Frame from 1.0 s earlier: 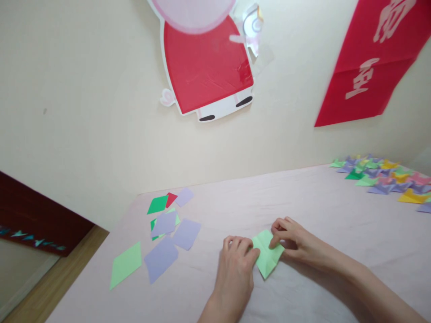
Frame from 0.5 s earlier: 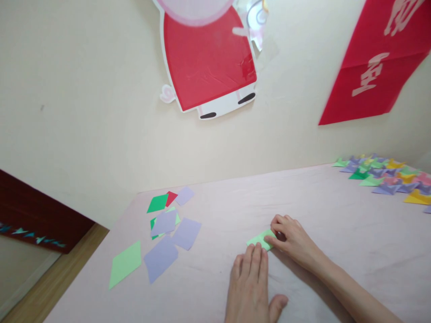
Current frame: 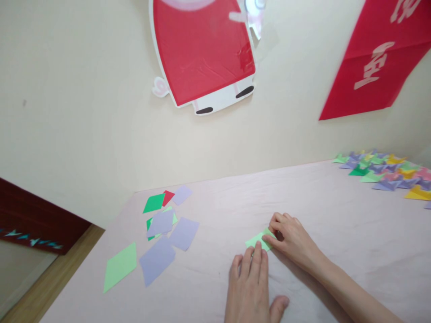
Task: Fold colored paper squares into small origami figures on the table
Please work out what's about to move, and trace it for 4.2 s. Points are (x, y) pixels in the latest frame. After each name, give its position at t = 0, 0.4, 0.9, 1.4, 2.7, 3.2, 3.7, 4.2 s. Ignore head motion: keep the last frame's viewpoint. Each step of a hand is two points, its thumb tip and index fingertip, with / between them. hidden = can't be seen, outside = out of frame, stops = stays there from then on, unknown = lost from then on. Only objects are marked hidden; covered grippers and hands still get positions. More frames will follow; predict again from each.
light green origami paper: (260, 240) (260, 241) (260, 241) (260, 242) (263, 244) (263, 246) (265, 241) (250, 240)
left hand: (289, 300)/(266, 254) (291, 296)/(268, 252) (291, 293)/(268, 254) (288, 296)/(269, 251) (269, 296)/(252, 268) (258, 258)/(255, 242) (261, 257)/(261, 251) (243, 233)/(239, 233)
right hand: (266, 233)/(273, 241) (265, 234)/(275, 242) (265, 233)/(273, 242) (269, 232)/(278, 242) (284, 238)/(267, 229) (277, 250)/(263, 240) (267, 230)/(270, 239) (263, 237)/(259, 219)

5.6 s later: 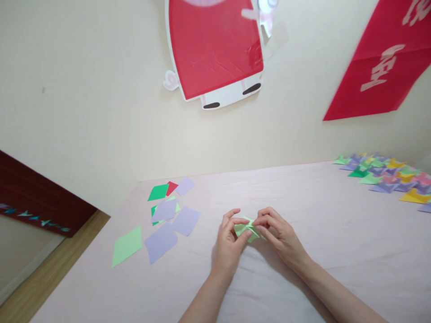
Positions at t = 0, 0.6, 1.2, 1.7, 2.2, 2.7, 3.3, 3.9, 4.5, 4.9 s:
light green origami paper: (247, 231) (247, 236) (253, 222) (253, 220) (250, 224) (250, 238) (248, 237) (252, 230) (258, 231) (260, 239)
left hand: (250, 231)/(248, 225) (246, 227)/(244, 228) (253, 230)/(252, 240) (247, 228)/(248, 234) (247, 229)/(249, 232) (246, 229)/(247, 233) (249, 226)/(248, 230) (252, 231)/(251, 237) (254, 236)/(253, 247) (257, 267)/(265, 257)
right hand: (258, 225)/(254, 229) (253, 229)/(252, 233) (262, 225)/(261, 230) (259, 227)/(253, 224) (256, 229)/(251, 231) (253, 230)/(252, 228) (250, 229)/(255, 234) (255, 223)/(256, 229) (257, 221)/(256, 227) (255, 229)/(252, 225)

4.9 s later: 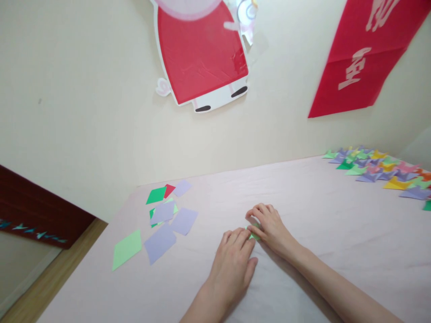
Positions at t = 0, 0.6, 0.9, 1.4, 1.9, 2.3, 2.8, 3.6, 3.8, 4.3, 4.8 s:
light green origami paper: (255, 233) (256, 232) (254, 232) (253, 235) (251, 234) (251, 233) (250, 233) (252, 232) (253, 232) (254, 234) (248, 239)
left hand: (252, 259)/(260, 249) (250, 258)/(258, 240) (251, 258)/(258, 242) (250, 259)/(254, 254) (249, 257)/(259, 246) (250, 258)/(258, 246) (252, 258)/(258, 244) (252, 254)/(259, 241) (252, 253)/(258, 245) (248, 256)/(255, 254) (246, 248)/(249, 240)
right hand: (251, 224)/(247, 221) (266, 234)/(258, 236) (259, 235)/(258, 238) (254, 227)/(258, 232) (253, 229)/(256, 233) (253, 228)/(256, 232) (253, 227)/(255, 232) (258, 232)/(250, 222) (259, 230)/(249, 222) (261, 222)/(251, 219) (252, 232)/(253, 237)

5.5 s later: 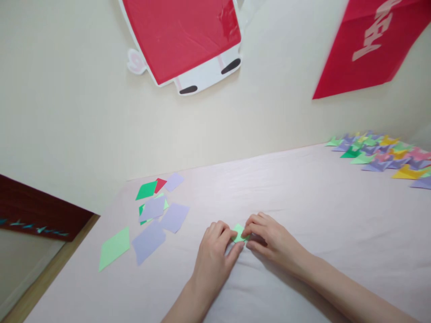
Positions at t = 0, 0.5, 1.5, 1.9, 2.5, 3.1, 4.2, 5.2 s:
left hand: (239, 242)/(239, 240) (234, 235)/(235, 242) (232, 236)/(234, 238) (233, 236)/(238, 235) (232, 237)/(237, 239) (231, 241)/(237, 238) (237, 242)/(240, 241) (220, 237)/(233, 230)
right hand: (249, 243)/(244, 241) (243, 232)/(246, 239) (246, 231)/(248, 237) (242, 233)/(243, 235) (240, 234)/(242, 234) (245, 237)/(242, 235) (253, 241)/(241, 240) (243, 233)/(237, 239)

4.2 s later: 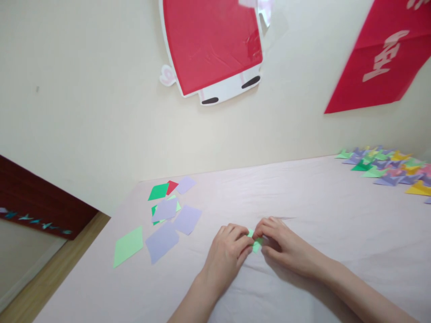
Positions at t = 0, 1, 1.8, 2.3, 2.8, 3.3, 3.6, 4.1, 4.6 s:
light green origami paper: (255, 241) (247, 241) (243, 241) stops
left hand: (251, 246)/(255, 246) (234, 240)/(247, 234) (233, 262)/(246, 252) (235, 264)/(248, 252) (237, 265)/(247, 249) (239, 264)/(246, 249) (238, 264)/(246, 247) (245, 269)/(247, 248) (242, 268)/(247, 246)
right hand: (268, 246)/(256, 244) (257, 238)/(251, 244) (250, 237)/(250, 245) (250, 237)/(250, 242) (250, 237)/(250, 242) (249, 237)/(250, 242) (250, 237)/(251, 242) (250, 236)/(250, 241) (253, 241)/(246, 237)

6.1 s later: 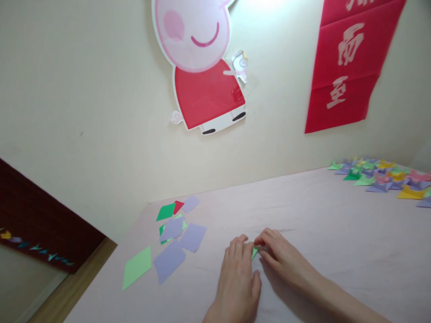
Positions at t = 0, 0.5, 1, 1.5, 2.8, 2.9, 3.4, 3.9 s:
left hand: (251, 271)/(255, 245) (256, 265)/(252, 252) (252, 272)/(251, 261) (247, 259)/(250, 264) (246, 257)/(251, 259) (245, 257)/(251, 258) stops
right hand: (264, 251)/(257, 252) (262, 247)/(258, 251) (259, 248)/(253, 249) (262, 257)/(262, 261) (262, 252)/(263, 259) (261, 251)/(262, 258) (260, 249)/(257, 255) (265, 252)/(257, 254)

